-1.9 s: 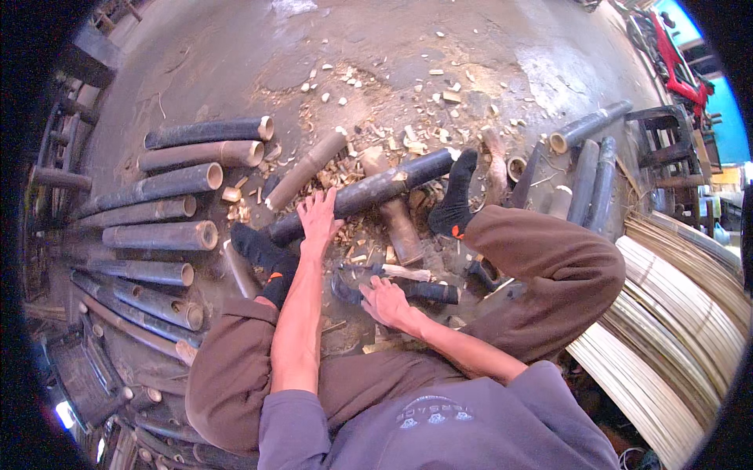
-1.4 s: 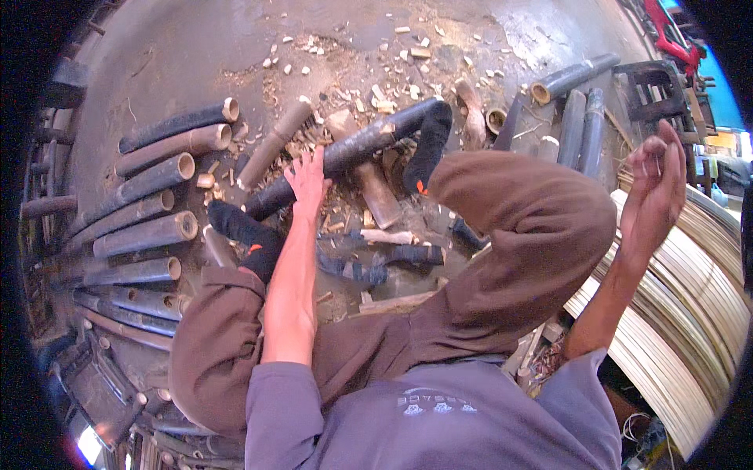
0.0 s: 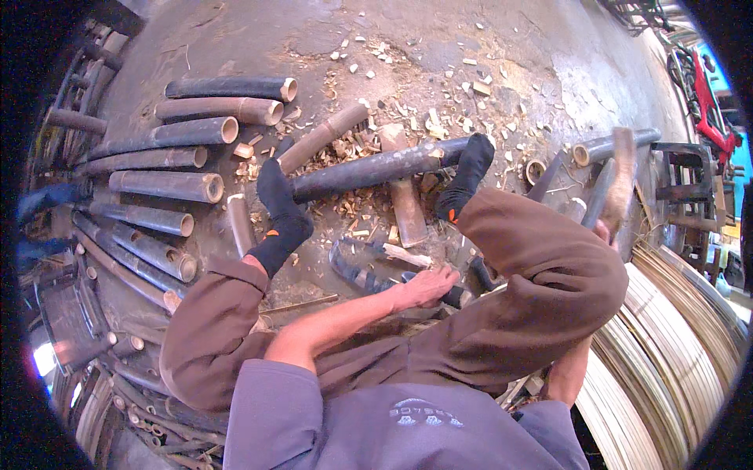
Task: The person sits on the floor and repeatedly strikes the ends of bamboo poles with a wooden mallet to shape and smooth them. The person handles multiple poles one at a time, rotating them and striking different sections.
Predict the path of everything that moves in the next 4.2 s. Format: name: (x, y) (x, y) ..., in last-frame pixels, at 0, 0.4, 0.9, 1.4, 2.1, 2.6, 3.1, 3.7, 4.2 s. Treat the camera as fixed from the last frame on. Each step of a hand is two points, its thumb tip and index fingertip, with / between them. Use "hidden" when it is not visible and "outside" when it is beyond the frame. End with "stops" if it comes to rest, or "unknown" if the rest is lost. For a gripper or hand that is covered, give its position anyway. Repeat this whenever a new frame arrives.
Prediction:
wooden club mallet: (619, 186) (727, 242) (652, 187) (584, 171) (490, 159) (488, 162) (471, 85) (370, 83) (351, 94)
chisel with black wrapped handle: (445, 291) (388, 145) (452, 157) (451, 162) (448, 154) (441, 161) (322, 145) (339, 175) (342, 173)
left hand: (439, 295)/(452, 275) (385, 127)/(397, 130) (474, 173)/(463, 148) (464, 179)/(453, 155) (463, 168)/(456, 146) (449, 173)/(441, 155) (339, 138)/(321, 129) (348, 177)/(336, 169) (351, 171)/(336, 163)
right hand: (607, 227)/(595, 229) (706, 270)/(694, 256) (621, 261)/(604, 239) (566, 238)/(594, 220) (474, 203)/(495, 197) (470, 209)/(488, 192) (464, 156)/(516, 107) (391, 171)/(427, 89) (380, 178)/(406, 93)

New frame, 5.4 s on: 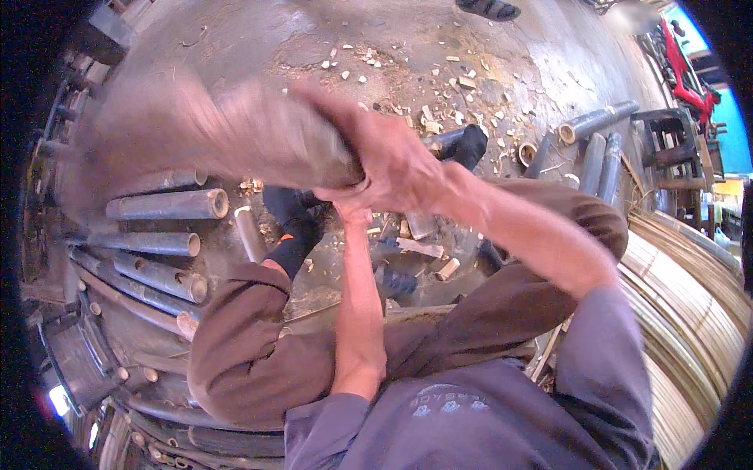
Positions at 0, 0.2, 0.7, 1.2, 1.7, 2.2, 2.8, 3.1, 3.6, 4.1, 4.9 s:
wooden club mallet: (212, 139) (286, 172) (245, 162) (202, 119) (406, 103) (570, 148) (563, 125) (483, 126) (558, 153) (431, 122) (294, 141)
chisel with black wrapped handle: (320, 197) (338, 192) (333, 192) (347, 189) (383, 169) (458, 154) (443, 140) (444, 144) (451, 146) (339, 141) (325, 189)
left hand: (367, 180)/(344, 164) (362, 171)/(337, 165) (363, 178)/(336, 173) (370, 170)/(351, 161) (399, 167)/(385, 158) (472, 166)/(457, 145) (456, 148)/(444, 133) (456, 151)/(443, 140) (463, 157)/(449, 138) (358, 135)/(346, 127) (363, 172)/(344, 167)
right hand: (322, 184)/(300, 86) (347, 182)/(310, 143) (310, 181)/(278, 139) (284, 158)/(249, 79) (461, 165)/(465, 104) (554, 183)/(582, 166) (544, 167)/(577, 154) (487, 164)/(512, 141) (505, 180)/(523, 173) (442, 177)/(465, 139) (347, 167)/(320, 118)

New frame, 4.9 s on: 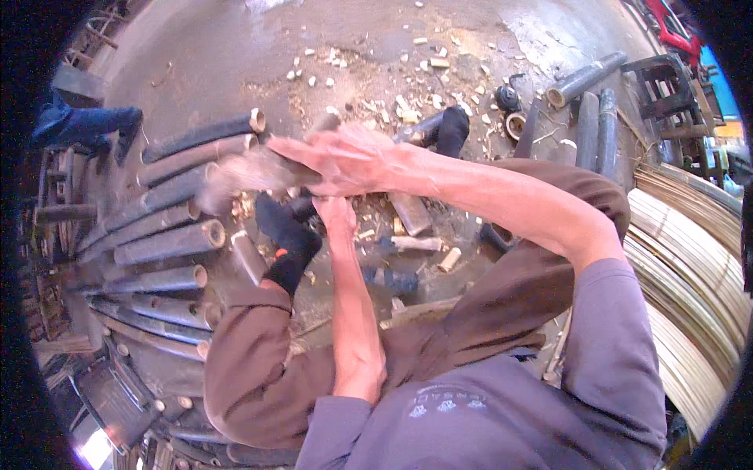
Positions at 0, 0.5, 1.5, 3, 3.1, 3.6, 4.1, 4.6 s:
wooden club mallet: (256, 173) (306, 178) (470, 130) (537, 133) (458, 140) (343, 198) (293, 209) (323, 209)
chisel with black wrapped handle: (311, 202) (323, 199) (408, 133) (419, 138) (410, 145) (324, 175) (335, 177) (370, 173)
left hand: (345, 179)/(327, 175) (357, 177)/(339, 164) (438, 152)/(422, 134) (440, 155)/(428, 137) (432, 155)/(421, 137) (335, 189)/(327, 180) (351, 176)/(339, 171) (408, 172)/(391, 164)
right hand: (316, 186)/(277, 143) (356, 184)/(321, 152) (470, 183)/(495, 149) (472, 181)/(496, 163) (456, 185)/(483, 159) (384, 254)/(396, 199) (333, 252)/(339, 207) (377, 253)/(384, 199)

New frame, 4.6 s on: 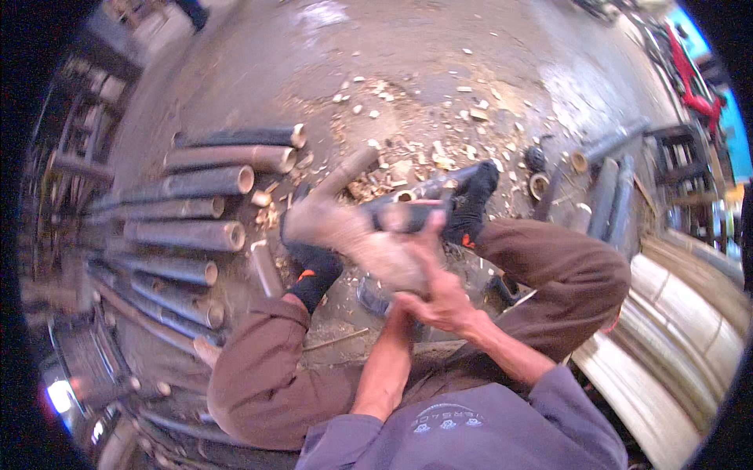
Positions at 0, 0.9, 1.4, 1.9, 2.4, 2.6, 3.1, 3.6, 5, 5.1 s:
wooden club mallet: (359, 241) (477, 207) (528, 170) (520, 188) stops
chisel with black wrapped handle: (409, 216) (367, 162) (424, 230) (393, 237) (389, 298) (406, 315) stops
curved carving knife with black handle: (376, 303) (376, 303) (376, 303) (393, 306) (488, 283) (487, 252) (421, 232) (429, 174) (409, 210) (390, 201)
left hand: (436, 218)/(420, 207) (381, 165)/(371, 162) (421, 243)/(408, 214) (395, 253)/(370, 229) (385, 312)/(374, 298) (399, 239)/(381, 234) (444, 222)/(420, 236) (446, 194)/(452, 208) (416, 212)/(407, 229) (403, 207)/(389, 225)
right hand: (401, 290)/(416, 241) (468, 245)/(481, 231) (519, 178)/(536, 180) (384, 314)/(391, 301) (458, 281)/(458, 248) (458, 244)/(464, 214) (415, 231)/(415, 226) (437, 221)/(437, 214) (398, 229)/(403, 214) (385, 232)/(390, 219)

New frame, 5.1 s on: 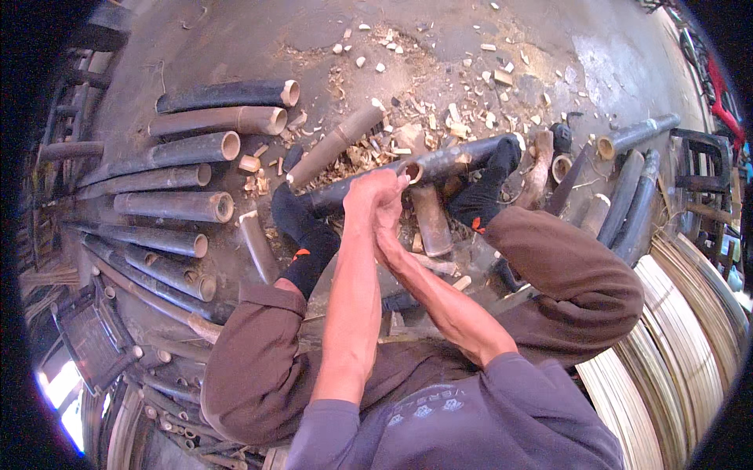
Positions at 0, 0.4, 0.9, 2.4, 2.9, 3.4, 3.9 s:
curved carving knife with black handle: (387, 188) (415, 214) (419, 230) (427, 241) (550, 114) (357, 133) (397, 122)
left hand: (406, 177)/(390, 195) (413, 185)/(410, 203) (445, 195)/(421, 205) (384, 200)/(376, 165) (397, 182)/(384, 163) (322, 115)/(344, 107) (391, 80)/(406, 84)
right hand: (384, 206)/(391, 189) (401, 220)/(407, 195) (412, 206)/(413, 195) (418, 248)/(434, 227) (596, 111)/(626, 75) (353, 112)/(359, 118) (398, 92)/(405, 91)

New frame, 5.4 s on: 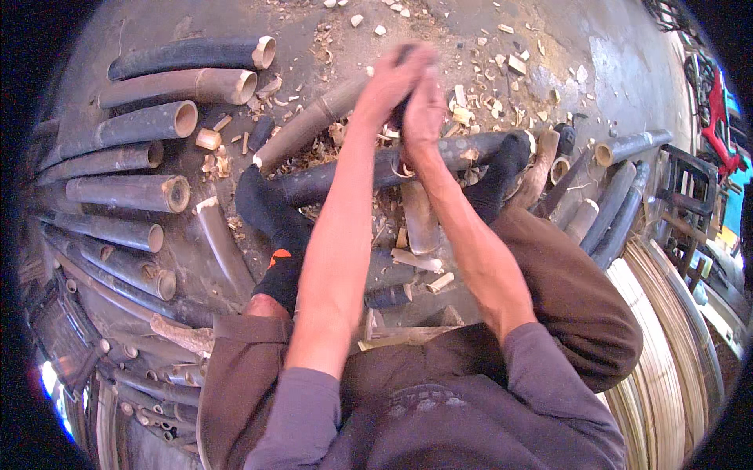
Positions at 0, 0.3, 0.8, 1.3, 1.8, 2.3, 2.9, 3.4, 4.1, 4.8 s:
curved carving knife with black handle: (402, 108) (345, 144) (387, 108) (389, 112) (377, 110) (468, 143) (344, 139) (462, 148) (417, 229) (444, 183)
left hand: (425, 53)/(416, 54) (317, 97)/(323, 93) (391, 48)/(396, 52) (389, 57)/(370, 55) (351, 53)/(343, 58) (525, 120)/(512, 115) (295, 116)/(305, 110) (512, 123)/(505, 111) (457, 211)/(421, 184) (435, 160)/(448, 180)
right hand: (407, 73)/(391, 75) (336, 111)/(328, 112) (395, 71)/(394, 55) (393, 85)/(378, 79) (372, 73)/(355, 79) (504, 131)/(489, 111) (321, 128)/(321, 115) (492, 127)/(494, 121) (402, 234)/(451, 193) (445, 197)/(442, 176)

